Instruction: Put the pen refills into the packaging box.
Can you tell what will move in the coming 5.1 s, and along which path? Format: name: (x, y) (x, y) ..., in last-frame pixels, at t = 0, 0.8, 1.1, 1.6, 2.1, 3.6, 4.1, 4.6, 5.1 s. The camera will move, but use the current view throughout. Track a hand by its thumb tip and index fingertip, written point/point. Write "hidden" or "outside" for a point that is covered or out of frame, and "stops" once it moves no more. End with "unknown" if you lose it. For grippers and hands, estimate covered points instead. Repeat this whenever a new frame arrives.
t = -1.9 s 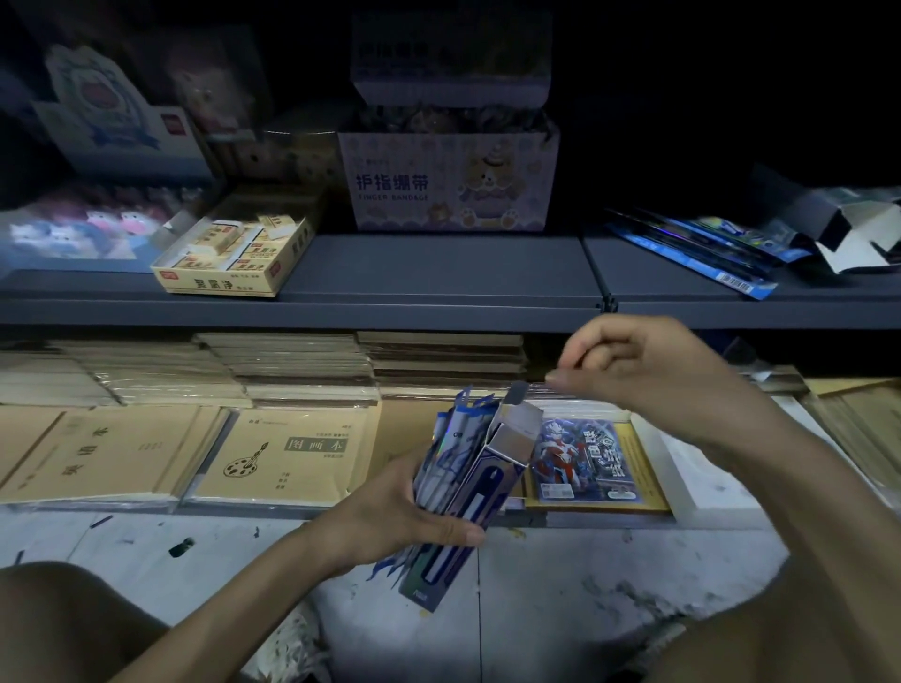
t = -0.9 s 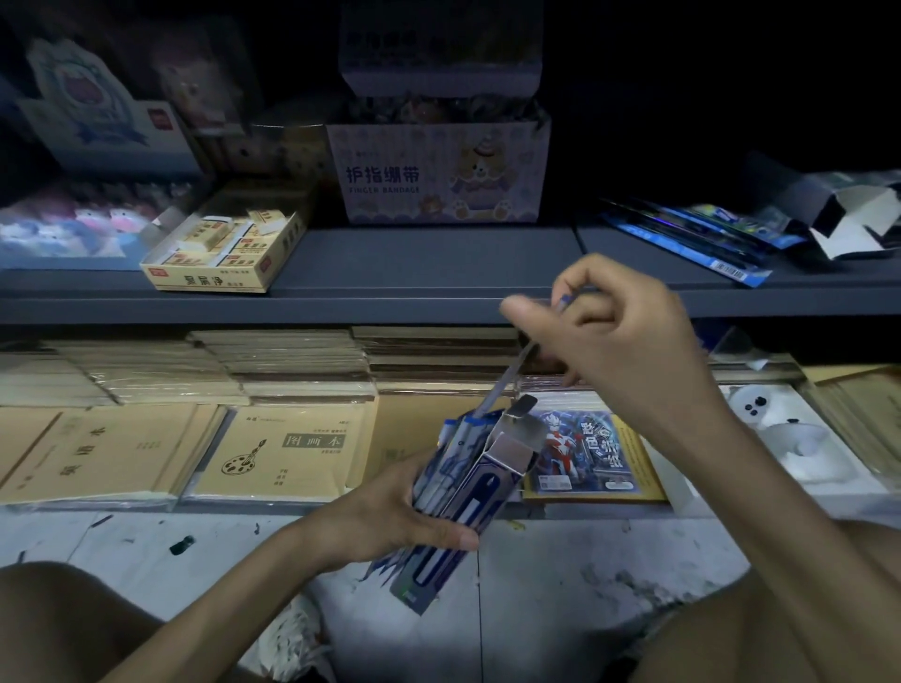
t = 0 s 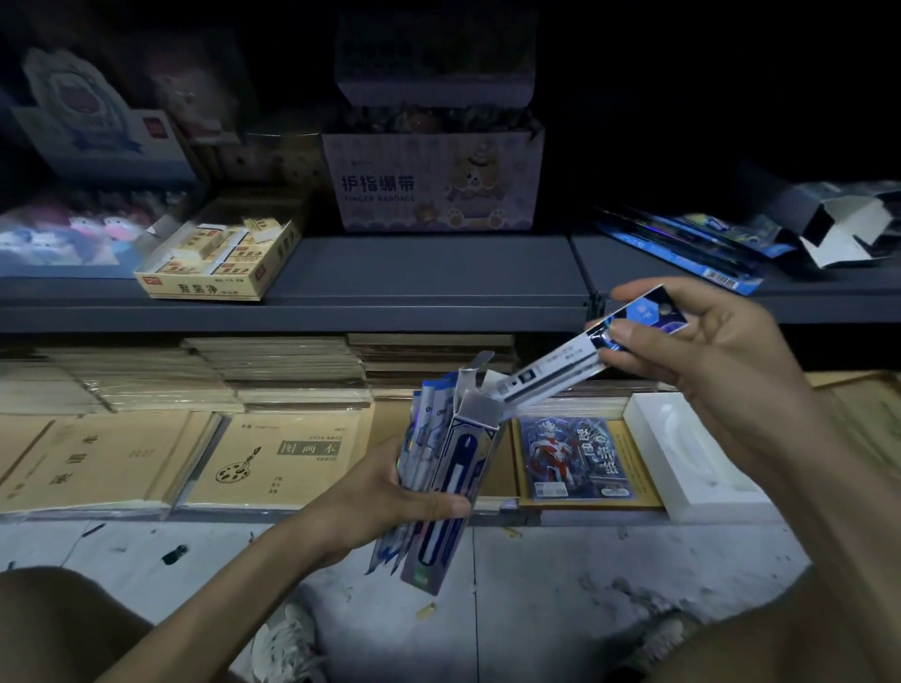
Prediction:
holographic blue pen refill box: (453, 493) (463, 508) (463, 511) (471, 513) (468, 518) (450, 490) (458, 494) (460, 508) (463, 514)
bunch of blue pen refill packets: (421, 453) (436, 461) (439, 460) (448, 463) (450, 473) (414, 454) (425, 459) (438, 463) (444, 464)
blue and white pen refill packet: (584, 355) (518, 391) (508, 413) hidden hidden hidden hidden hidden hidden
blue and white pen refill packet: hidden hidden hidden hidden hidden (608, 307) (577, 349) (521, 392) (514, 411)
left hand: (467, 507)/(458, 448) (476, 521)/(473, 456) (476, 524)/(473, 458) (480, 532)/(481, 465) (481, 537)/(483, 460) (462, 500)/(457, 448) (471, 507)/(464, 453) (478, 520)/(474, 459) (479, 529)/(477, 462)
right hand: (617, 332)/(615, 298) (512, 406)/(528, 367) (498, 432)/(516, 406) (512, 452)/(534, 435) (502, 383)/(508, 389) (654, 281)/(663, 258) (612, 316)/(615, 304) (504, 410)/(509, 399) (511, 430)/(523, 422)

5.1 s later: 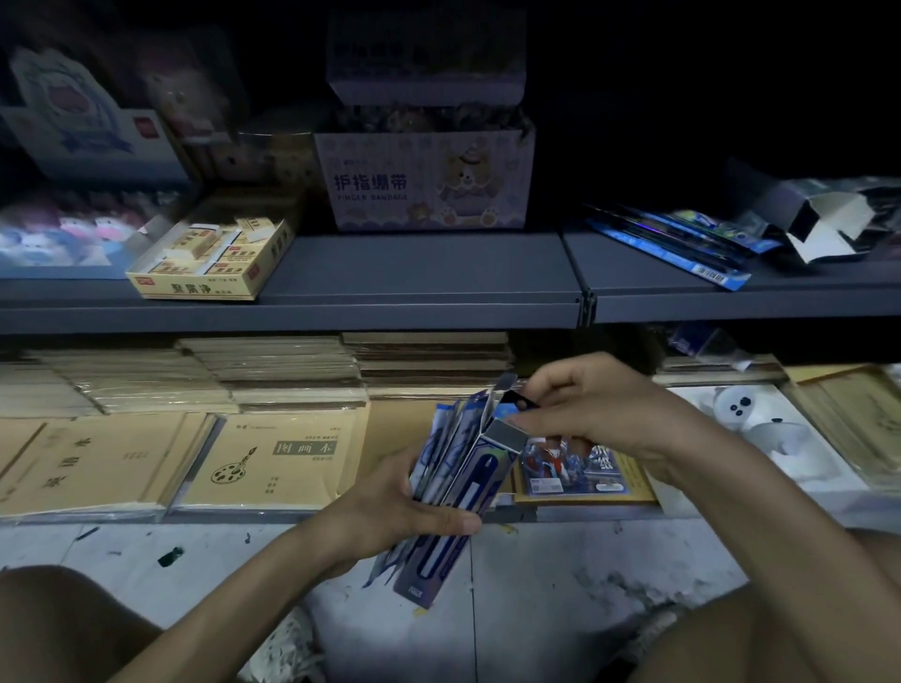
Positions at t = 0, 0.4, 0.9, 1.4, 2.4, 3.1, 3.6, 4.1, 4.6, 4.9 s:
holographic blue pen refill box: (459, 510) (460, 510) (463, 532) (458, 543) (445, 495) (444, 492) (445, 486) (446, 487) (452, 499) (458, 499)
bunch of blue pen refill packets: (439, 460) (442, 461) (452, 483) (448, 490) (430, 452) (427, 446) (426, 442) (427, 443) (440, 454) (447, 454)
blue and white pen refill packet: hidden hidden hidden hidden (558, 300) (580, 352) (597, 341) (582, 353) (542, 385) (537, 387)
left hand: (475, 524)/(472, 458) (475, 525)/(471, 465) (485, 550)/(484, 475) (480, 555)/(479, 488) (464, 510)/(459, 448) (464, 498)/(457, 440) (463, 496)/(454, 439) (463, 497)/(454, 438) (469, 518)/(463, 450) (475, 516)/(467, 441)
right hand: (506, 426)/(517, 418) (512, 441)/(518, 434) (469, 409)/(478, 418) (444, 428)/(452, 439) (605, 281)/(649, 241) (625, 330)/(626, 303) (642, 320)/(648, 295) (622, 335)/(623, 311) (547, 384)/(549, 363) (528, 398)/(539, 391)

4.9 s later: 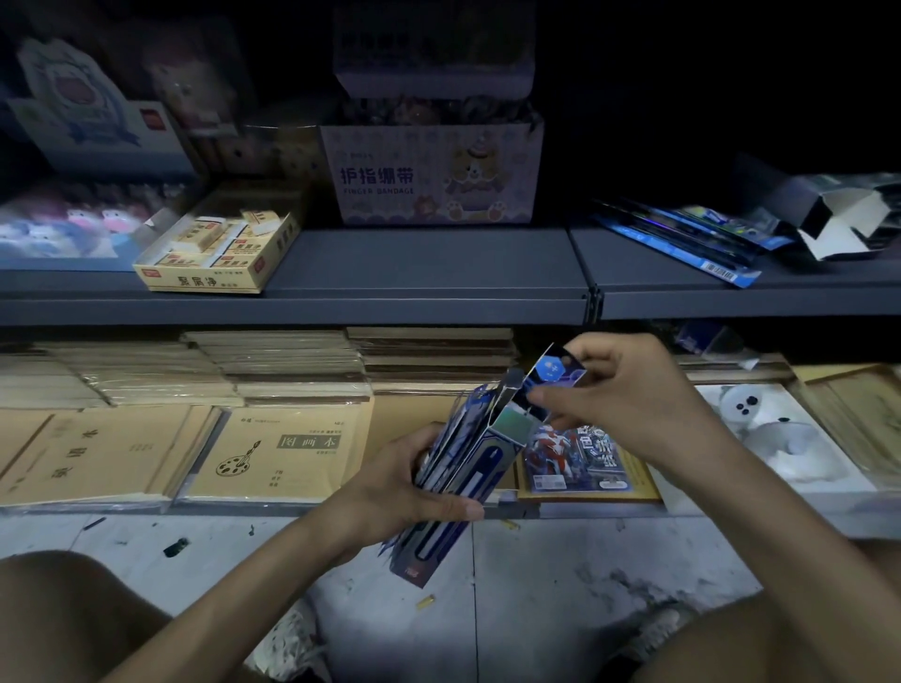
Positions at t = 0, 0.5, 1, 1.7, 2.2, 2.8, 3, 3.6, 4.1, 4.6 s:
holographic blue pen refill box: (462, 494) (467, 504) (466, 511) (456, 535) (447, 503) (456, 477) (459, 473) (462, 479) (463, 488) (468, 489)
bunch of blue pen refill packets: (450, 449) (457, 452) (458, 457) (455, 480) (443, 452) (439, 431) (441, 428) (450, 434) (456, 439) (460, 437)
blue and white pen refill packet: hidden hidden hidden hidden (521, 340) (606, 318) (633, 324) (609, 365) (587, 377) (540, 389)
left hand: (478, 511)/(471, 437) (484, 519)/(477, 445) (480, 528)/(477, 460) (487, 541)/(479, 474) (471, 511)/(461, 460) (470, 493)/(465, 436) (473, 492)/(466, 431) (478, 499)/(470, 430) (482, 506)/(473, 438) (487, 502)/(477, 441)
right hand: (533, 394)/(544, 387) (515, 442)/(520, 440) (535, 404)/(579, 387) (468, 417)/(467, 427) (569, 283)/(599, 300) (664, 307)/(666, 293) (701, 310)/(695, 295) (669, 341)/(665, 326) (616, 360)/(618, 329) (552, 387)/(558, 372)

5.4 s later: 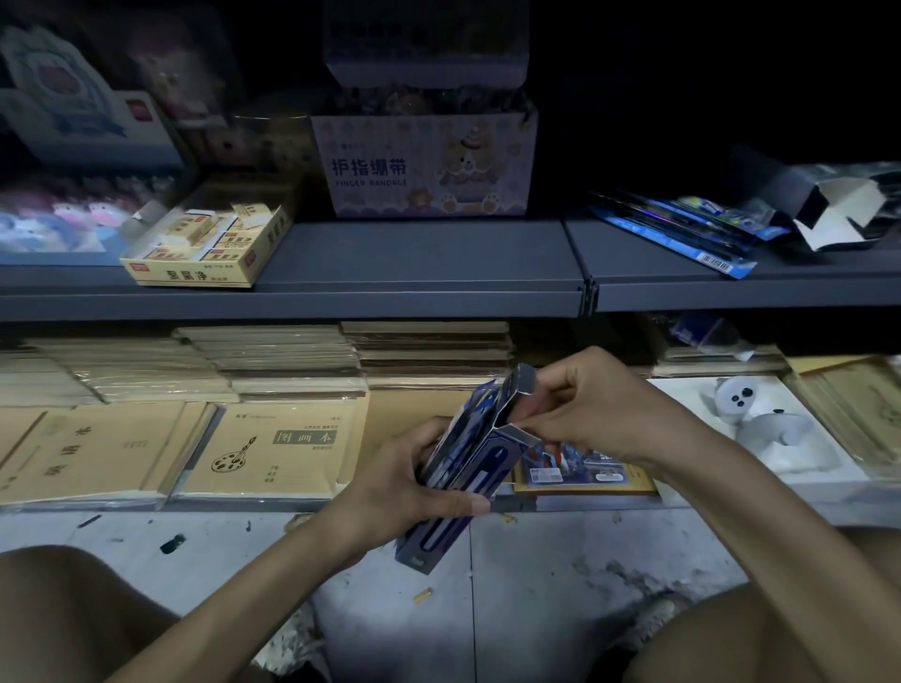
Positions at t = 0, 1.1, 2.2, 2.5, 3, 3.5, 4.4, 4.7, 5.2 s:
holographic blue pen refill box: (463, 493) (478, 509) (467, 476) (456, 477) (434, 445) (417, 431) (458, 425) (464, 430) (424, 428)
bunch of blue pen refill packets: (456, 438) (452, 471) (369, 619) stops
blue and white pen refill packet: hidden hidden (611, 310) (621, 329) (643, 282) (563, 324) (508, 360) (535, 342) (621, 376)
blue and white pen refill packet: hidden hidden (549, 339) (575, 371) (634, 335) (560, 390) (493, 446) hidden hidden
left hand: (483, 504)/(473, 434) (479, 532)/(484, 457) (462, 513)/(482, 441) (458, 502)/(475, 437) (450, 456)/(458, 424) (441, 461)/(428, 430) (482, 481)/(462, 408) (468, 482)/(463, 414) (440, 466)/(436, 412)
right hand: (516, 432)/(515, 432) (486, 420)/(485, 426) (690, 269)/(679, 293) (669, 337)/(708, 330) (725, 327)/(715, 284) (650, 362)/(618, 339) (539, 432)/(519, 416) (567, 401)/(553, 399) (715, 384)/(694, 391)

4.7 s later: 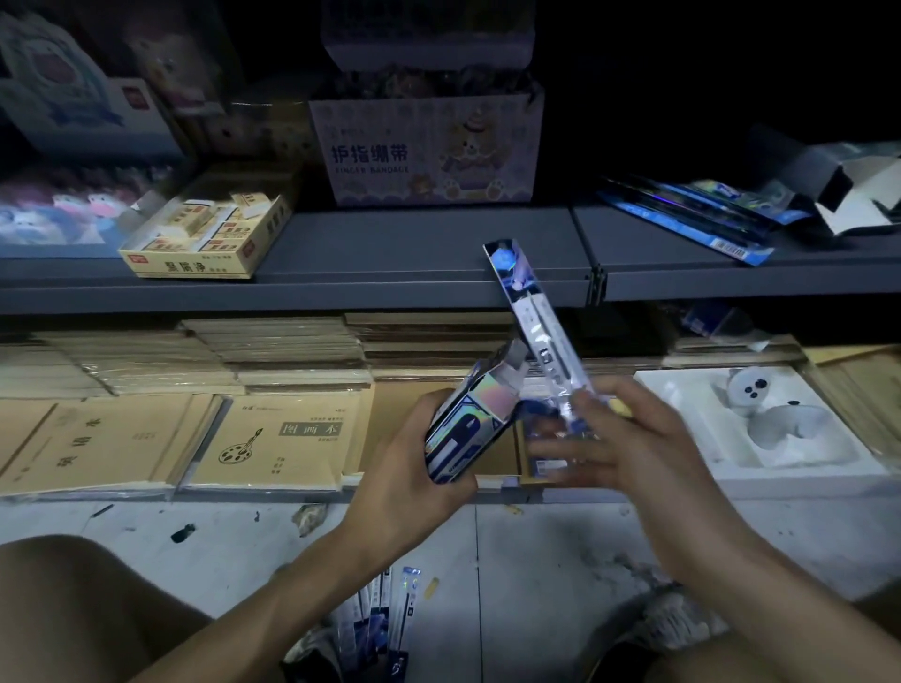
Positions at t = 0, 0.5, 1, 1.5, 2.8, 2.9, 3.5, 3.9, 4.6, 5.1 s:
holographic blue pen refill box: (467, 423) (426, 421) (432, 435) (446, 451) (381, 472) (345, 476) (243, 544) (232, 554) (232, 544) (251, 528)
bunch of blue pen refill packets: (377, 620) (377, 620) (377, 620) (377, 620) (377, 620) (377, 620) (377, 620) (366, 587) (360, 585) (367, 574)
blue and white pen refill packet: (541, 332) (630, 367) (614, 389) (598, 416) hidden hidden hidden hidden hidden hidden
left hand: (472, 475)/(467, 406) (443, 459)/(438, 404) (457, 472)/(437, 373) (457, 485)/(446, 375) (378, 519)/(369, 418) (349, 523)/(328, 427) (245, 595)/(215, 514) (237, 606)/(207, 527) (236, 594)/(212, 534) (247, 580)/(237, 541)
right hand: (574, 394)/(558, 392) (730, 376)/(707, 383) (705, 385)/(686, 395) (658, 401)/(662, 424) (409, 464)/(426, 464) (372, 453)/(388, 457) (389, 618)/(413, 632) (340, 615)/(395, 605) (359, 627)/(369, 612) (369, 579)/(375, 553)

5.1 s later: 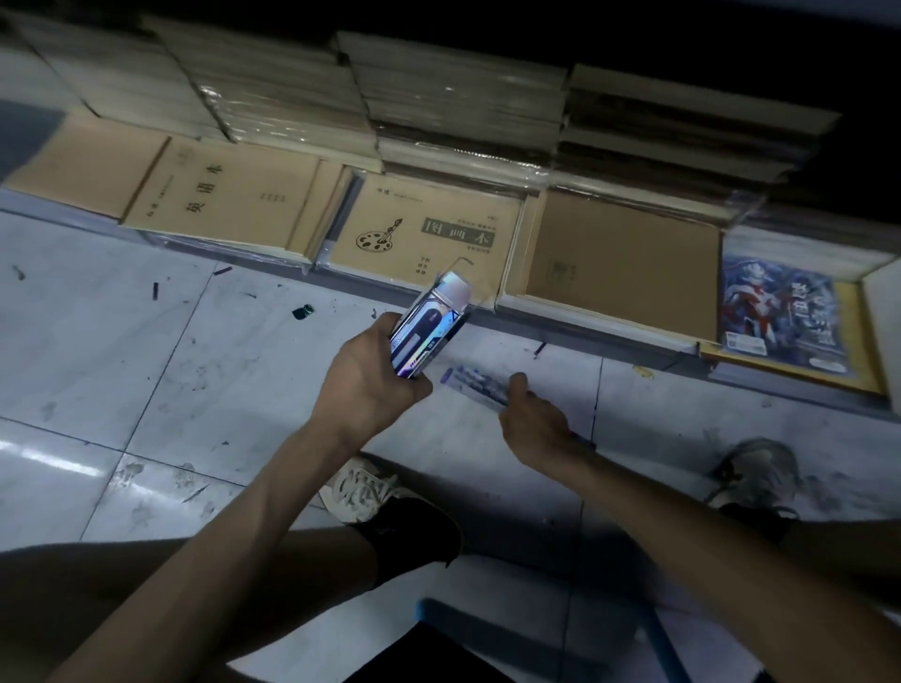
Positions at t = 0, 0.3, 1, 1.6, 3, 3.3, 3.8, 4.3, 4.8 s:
holographic blue pen refill box: (427, 328) (484, 344) (645, 318) (605, 328) (572, 309) (603, 329) (639, 331) (646, 340) (625, 330)
bunch of blue pen refill packets: (501, 397) (560, 388) (634, 380) (684, 368) (772, 328) (751, 303) (708, 304) (687, 307) (713, 303)
left hand: (423, 379)/(409, 338) (501, 391)/(485, 365) (639, 388)/(620, 337) (618, 382)/(615, 323) (626, 329)/(623, 295) (668, 345)/(641, 316) (689, 327)/(712, 323) (737, 341)/(712, 326) (705, 375)/(689, 320)
right hand: (506, 403)/(513, 380) (611, 402)/(572, 368) (659, 383)/(664, 361) (670, 395)/(681, 401) (796, 331)/(802, 316) (796, 313)/(813, 297) (746, 309)/(743, 277) (745, 319)/(756, 307) (802, 311)/(795, 285)

